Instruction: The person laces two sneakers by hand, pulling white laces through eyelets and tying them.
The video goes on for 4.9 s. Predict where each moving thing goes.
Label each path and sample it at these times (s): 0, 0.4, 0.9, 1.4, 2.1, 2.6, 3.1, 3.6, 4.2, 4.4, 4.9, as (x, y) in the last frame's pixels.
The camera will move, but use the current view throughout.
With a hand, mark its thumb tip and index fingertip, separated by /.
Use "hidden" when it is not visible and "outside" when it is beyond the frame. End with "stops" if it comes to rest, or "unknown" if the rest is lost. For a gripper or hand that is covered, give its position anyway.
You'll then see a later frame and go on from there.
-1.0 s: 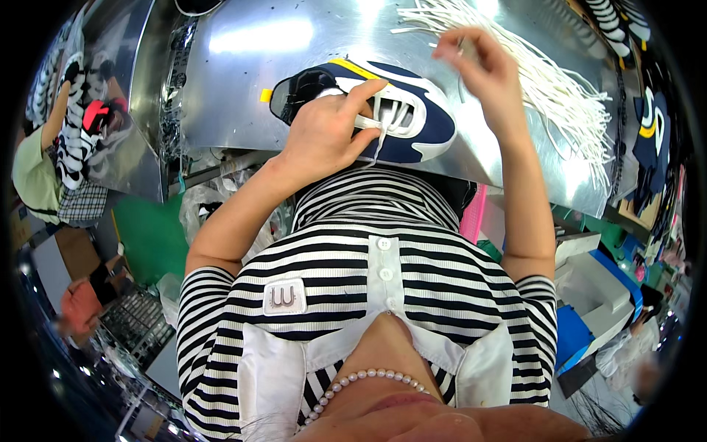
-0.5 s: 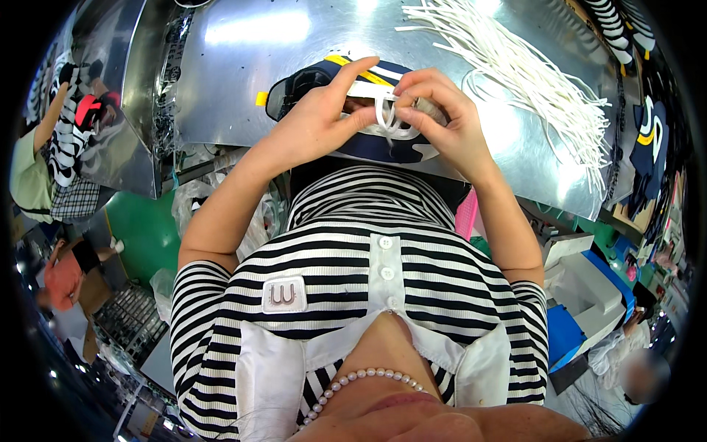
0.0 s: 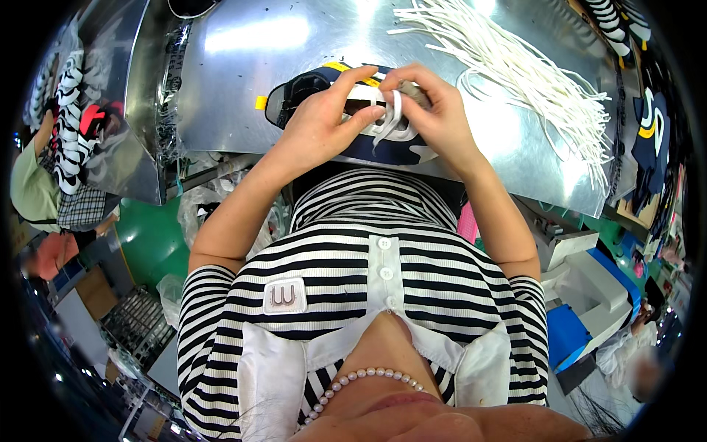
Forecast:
navy, white and yellow sneaker upper: (362, 110) (363, 110) (362, 110) (367, 106) (368, 105) (371, 103) (377, 87) (369, 88) (367, 89) (366, 89) (371, 95)
white shoelace: (391, 117) (387, 117) (389, 127) (387, 129) (388, 109) (377, 106) (383, 88) (390, 94) (386, 85) (388, 86) (393, 100)
lacing awl with wrapped handle: (413, 94) (415, 113) (419, 117) (418, 102) (417, 85) (396, 111) (381, 180) (419, 130) (410, 101) (402, 128) (416, 97)
left hand: (375, 107)/(372, 76) (371, 94)/(367, 75) (374, 109)/(367, 79) (373, 112)/(378, 81) (377, 97)/(368, 56) (382, 102)/(381, 62) (377, 55)/(374, 37) (359, 111)/(356, 87) (370, 112)/(361, 95) (372, 110)/(362, 92) (373, 128)/(376, 106)
right hand: (396, 95)/(387, 81) (394, 112)/(389, 115) (407, 122)/(412, 112) (386, 110)/(399, 93) (403, 82)/(409, 71) (392, 112)/(384, 96) (364, 161)/(354, 155) (397, 128)/(398, 124) (383, 101)/(393, 94) (393, 126)/(401, 121) (396, 124)/(402, 123)

